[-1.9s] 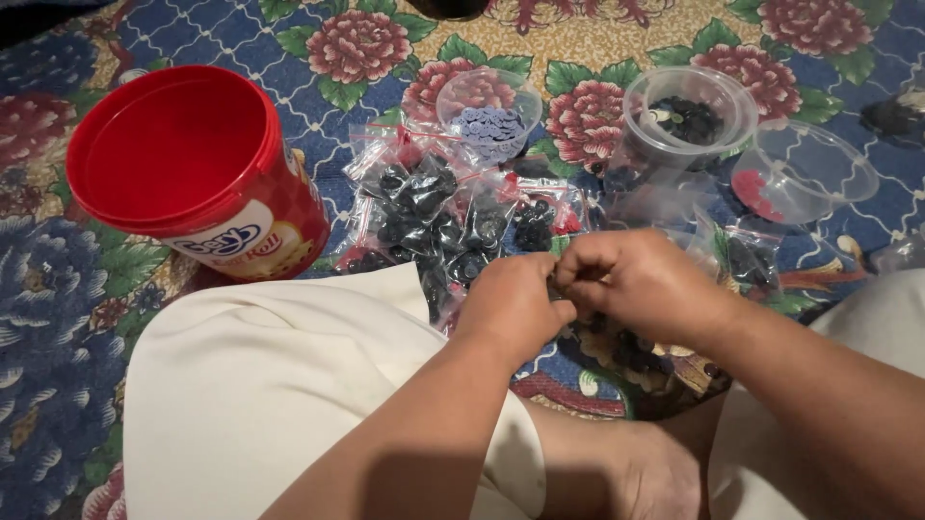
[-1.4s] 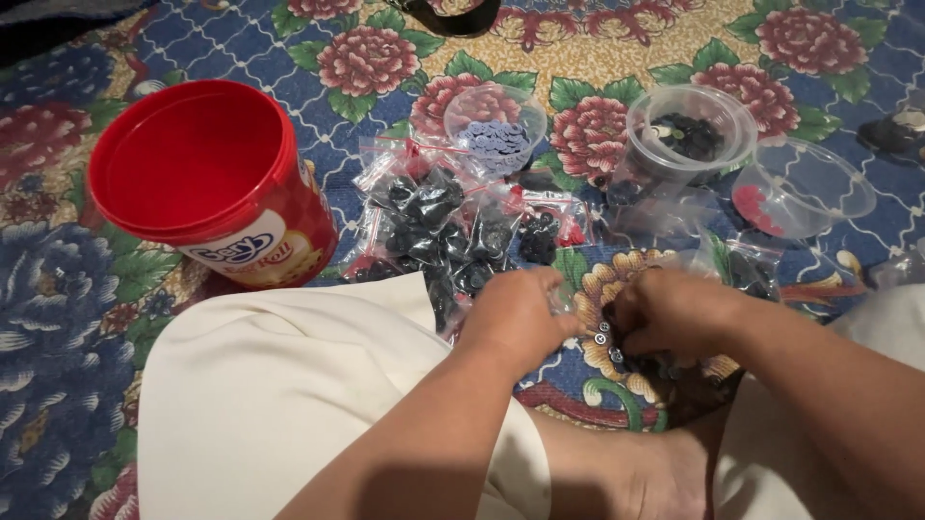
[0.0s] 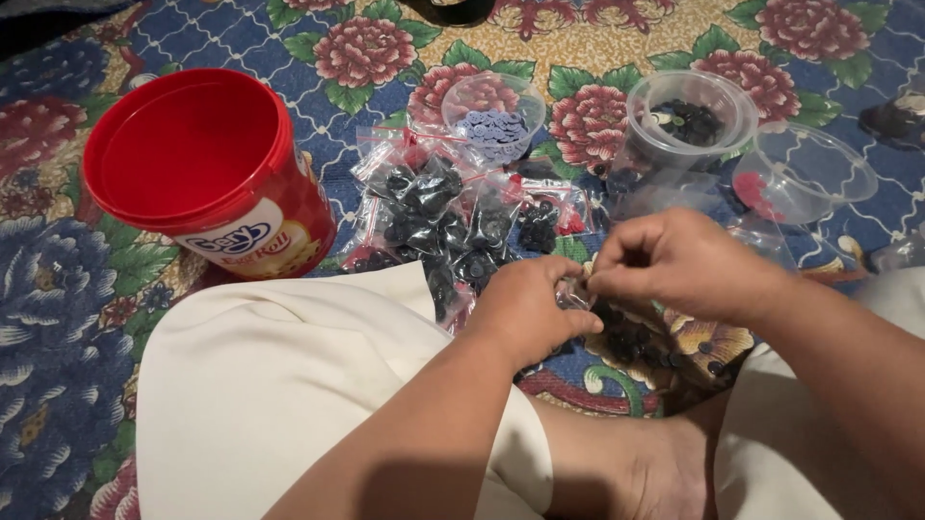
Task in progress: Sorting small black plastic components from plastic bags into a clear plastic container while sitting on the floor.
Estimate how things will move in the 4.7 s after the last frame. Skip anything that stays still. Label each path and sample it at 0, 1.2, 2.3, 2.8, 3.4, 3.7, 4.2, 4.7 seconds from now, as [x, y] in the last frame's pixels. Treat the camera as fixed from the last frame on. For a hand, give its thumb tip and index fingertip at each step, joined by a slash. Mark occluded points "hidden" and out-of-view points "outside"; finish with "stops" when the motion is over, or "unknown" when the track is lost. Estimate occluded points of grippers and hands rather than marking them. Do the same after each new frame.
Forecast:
left hand: [585, 329]/[575, 280] [581, 318]/[564, 274] [586, 313]/[570, 275] [584, 320]/[570, 274] [581, 321]/[568, 275] [581, 324]/[568, 277] [586, 307]/[569, 277] [589, 327]/[576, 278]
right hand: [604, 287]/[603, 294] [601, 285]/[596, 293] [622, 323]/[630, 306] [604, 282]/[602, 287] [598, 331]/[601, 322] [590, 301]/[596, 299] [628, 370]/[624, 339] [604, 294]/[611, 291]

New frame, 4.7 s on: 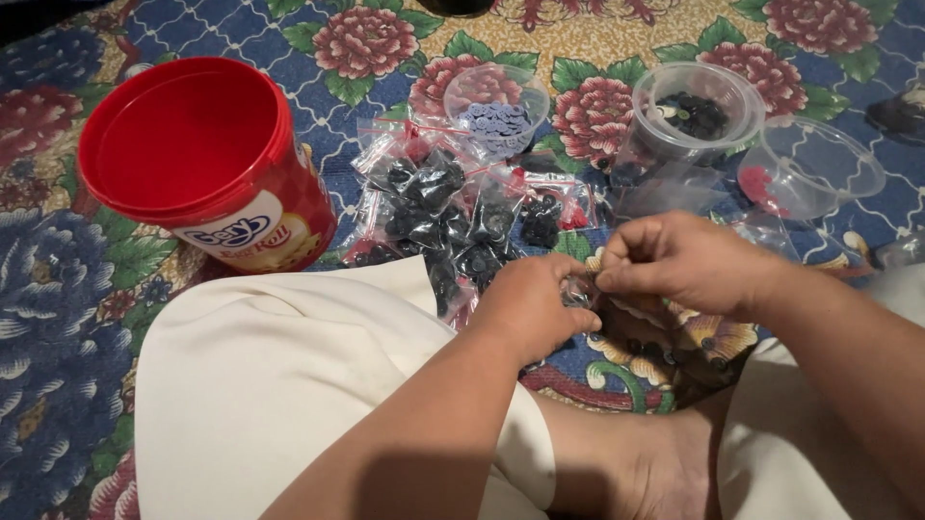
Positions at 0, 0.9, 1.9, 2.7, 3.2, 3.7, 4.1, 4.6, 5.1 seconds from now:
small clear zip bag: [578, 292] [569, 281] [564, 274] [571, 283] [574, 286] stops
left hand: [590, 323]/[577, 275] [582, 306]/[566, 263] [578, 297]/[562, 255] [583, 310]/[569, 265] [583, 312]/[573, 269] [592, 316]/[576, 279] [589, 321]/[574, 276] [590, 309]/[573, 273] [586, 323]/[577, 275]
right hand: [604, 291]/[611, 287] [597, 347]/[603, 322] [625, 351]/[623, 334] [600, 287]/[600, 279] [669, 345]/[680, 331] [630, 338]/[631, 329] [597, 291]/[590, 289] [615, 368]/[617, 346] [614, 277]/[594, 279]

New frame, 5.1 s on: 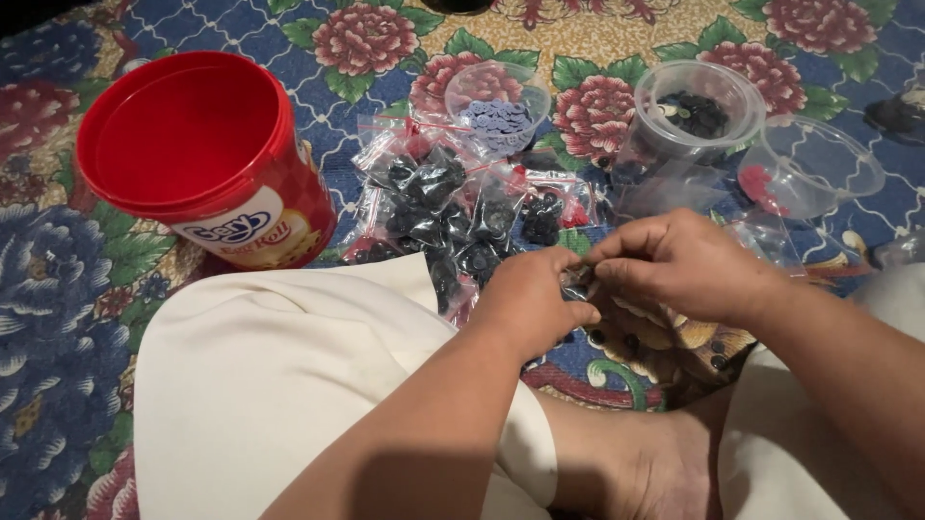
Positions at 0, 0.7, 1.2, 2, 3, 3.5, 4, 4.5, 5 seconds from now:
small clear zip bag: [575, 283] [572, 289] [572, 290] [572, 284] [570, 272] [575, 276] [579, 268] [590, 279] [609, 313]
tall clear plastic cup: [669, 136] [669, 136] [669, 136] [669, 136] [669, 136] [669, 136] [672, 141] [608, 199] [609, 197]
bunch of black buttons: [629, 172] [629, 172] [629, 172] [629, 172] [629, 172] [629, 172] [631, 175] [609, 182] [610, 184]
left hand: [583, 320]/[574, 271] [584, 312]/[573, 269] [583, 316]/[573, 273] [590, 315]/[577, 272] [579, 294]/[565, 251] [583, 305]/[584, 261] [563, 286]/[577, 265] [570, 293]/[576, 279] [588, 336]/[582, 334]
right hand: [611, 273]/[592, 275] [646, 345]/[639, 331] [620, 350]/[621, 338] [581, 289]/[588, 293] [603, 307]/[604, 311] [590, 291]/[602, 316] [769, 135]/[714, 181] [672, 173]/[653, 202] [654, 163]/[640, 172]

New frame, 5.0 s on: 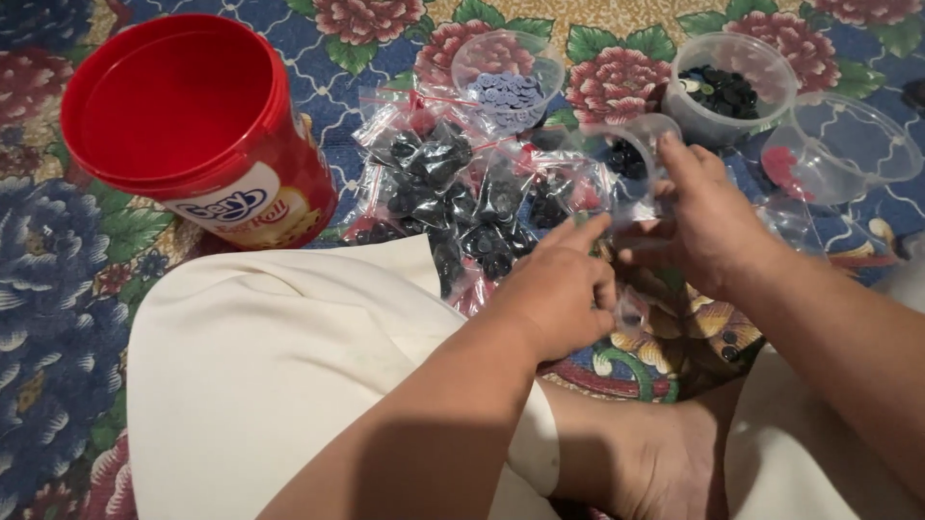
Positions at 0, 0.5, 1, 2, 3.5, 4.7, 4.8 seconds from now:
small clear zip bag: [622, 296] [607, 285] [589, 268] [586, 247] [594, 269] [580, 265] [590, 266]
tall clear plastic cup: [624, 173] [644, 181] [666, 183] [591, 100] stops
bunch of black buttons: [626, 159] [633, 152] [641, 273] [626, 294] stops
left hand: [598, 320]/[592, 318] [584, 309]/[575, 307] [554, 270]/[566, 244] [557, 254]/[574, 242] [580, 291]/[576, 255] [594, 288]/[582, 257] [604, 297]/[590, 260]
right hand: [675, 136]/[658, 147] [661, 222]/[668, 138] [686, 243]/[691, 125] [679, 265]/[663, 225] [601, 232]/[607, 241] [644, 250]/[644, 258] [656, 247]/[646, 246]

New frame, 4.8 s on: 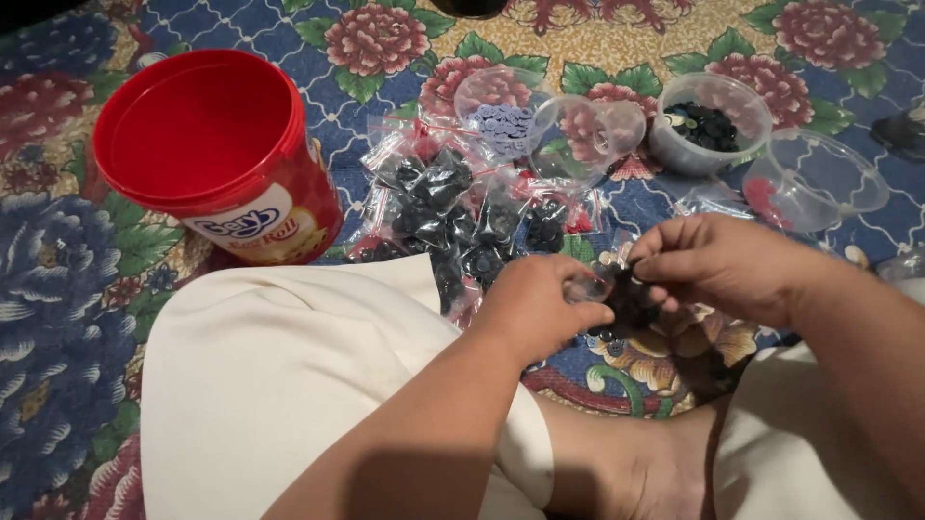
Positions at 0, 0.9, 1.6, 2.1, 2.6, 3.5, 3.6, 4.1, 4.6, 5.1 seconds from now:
small clear zip bag: [585, 289] [601, 290] [589, 285] [585, 282] [584, 285] [585, 295] [581, 288] [565, 248] [579, 280] [557, 244]
left hand: [598, 319]/[586, 283] [610, 329]/[593, 304] [599, 305]/[585, 275] [594, 308]/[580, 272] [582, 318]/[575, 279] [585, 316]/[573, 275] [586, 321]/[575, 267] [568, 260]/[564, 237] [555, 294]/[571, 278] [548, 264]/[556, 243]
right hand: [648, 272]/[638, 271] [627, 273]/[608, 271] [637, 309]/[642, 299] [624, 281]/[624, 278] [622, 277]/[626, 286] [596, 311]/[603, 310] [595, 301]/[598, 304] [602, 290]/[604, 275] [609, 273]/[607, 274] [595, 295]/[587, 276]

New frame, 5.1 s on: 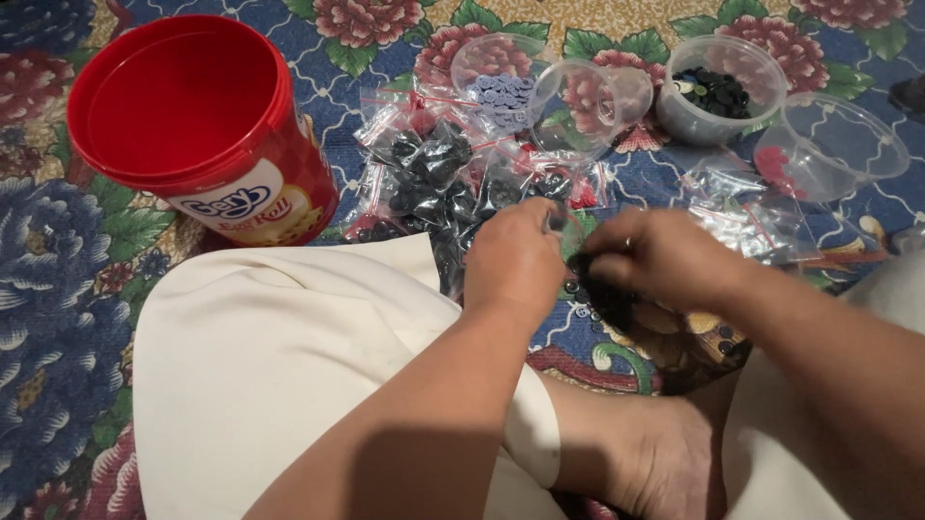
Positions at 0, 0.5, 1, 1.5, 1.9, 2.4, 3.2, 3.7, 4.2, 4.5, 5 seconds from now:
small clear zip bag: [559, 221] [577, 249] [573, 242] [577, 250] [575, 250] [575, 251] [571, 248] [572, 252] [561, 228] [572, 245] [575, 251]
left hand: [550, 241]/[558, 220] [560, 267]/[569, 244] [551, 261]/[571, 245] [561, 265]/[568, 242] [562, 262]/[565, 239] [557, 267]/[563, 244] [551, 261]/[560, 240] [549, 261]/[561, 244] [544, 239]/[553, 217] [546, 258]/[562, 237] [544, 259]/[563, 239]
right hand: [598, 274]/[590, 254] [617, 258]/[621, 259] [634, 242]/[623, 228] [611, 239]/[615, 242] [612, 237]/[608, 239] [608, 245]/[604, 249] [604, 267]/[597, 259] [607, 252]/[609, 251] [591, 274]/[571, 250] [601, 267]/[600, 264] [595, 249]/[592, 249]

